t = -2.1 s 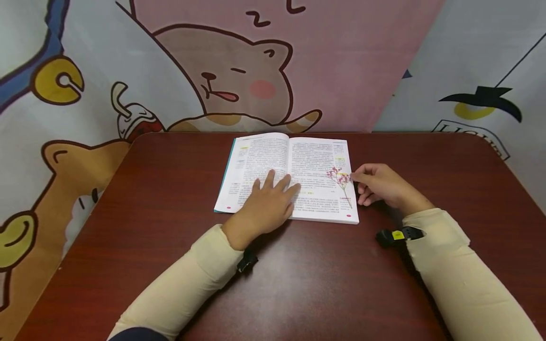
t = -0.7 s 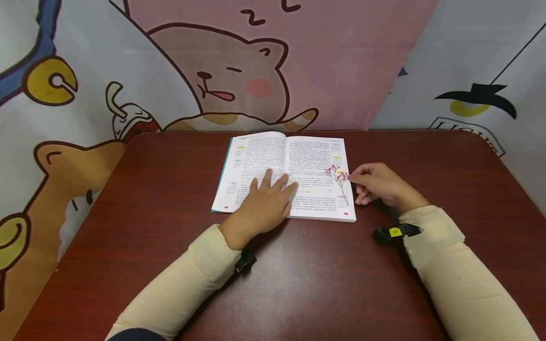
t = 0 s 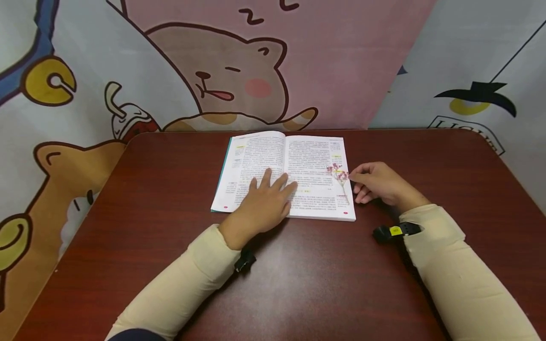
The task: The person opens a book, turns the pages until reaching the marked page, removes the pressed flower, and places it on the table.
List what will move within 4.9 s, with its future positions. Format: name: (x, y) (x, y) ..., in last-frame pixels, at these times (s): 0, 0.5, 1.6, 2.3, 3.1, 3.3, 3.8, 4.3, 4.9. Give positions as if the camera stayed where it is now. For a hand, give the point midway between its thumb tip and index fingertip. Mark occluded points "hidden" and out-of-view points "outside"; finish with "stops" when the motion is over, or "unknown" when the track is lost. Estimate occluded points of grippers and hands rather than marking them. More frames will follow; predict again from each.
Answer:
pink pressed flower sprig: (340, 176) (340, 175) (360, 166) (362, 173) stops
right hand: (355, 178) (357, 175) (378, 165) (380, 172) (381, 173) (381, 171) (364, 181) (354, 194) (353, 197)

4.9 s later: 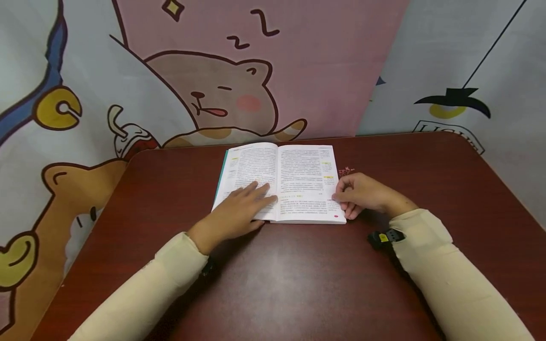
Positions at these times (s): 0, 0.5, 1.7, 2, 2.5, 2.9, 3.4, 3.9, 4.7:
paperback book with teal and white cover: (278, 182) (278, 182) (281, 179) (286, 180) (300, 180) (306, 177) (309, 177) (308, 179) (308, 182)
left hand: (276, 211) (255, 208) (251, 185) (260, 183) (290, 180) (321, 182) (327, 195) (323, 204) (323, 203)
right hand: (342, 200) (341, 200) (342, 199) (343, 199) (347, 194) (362, 190) (369, 191) stops

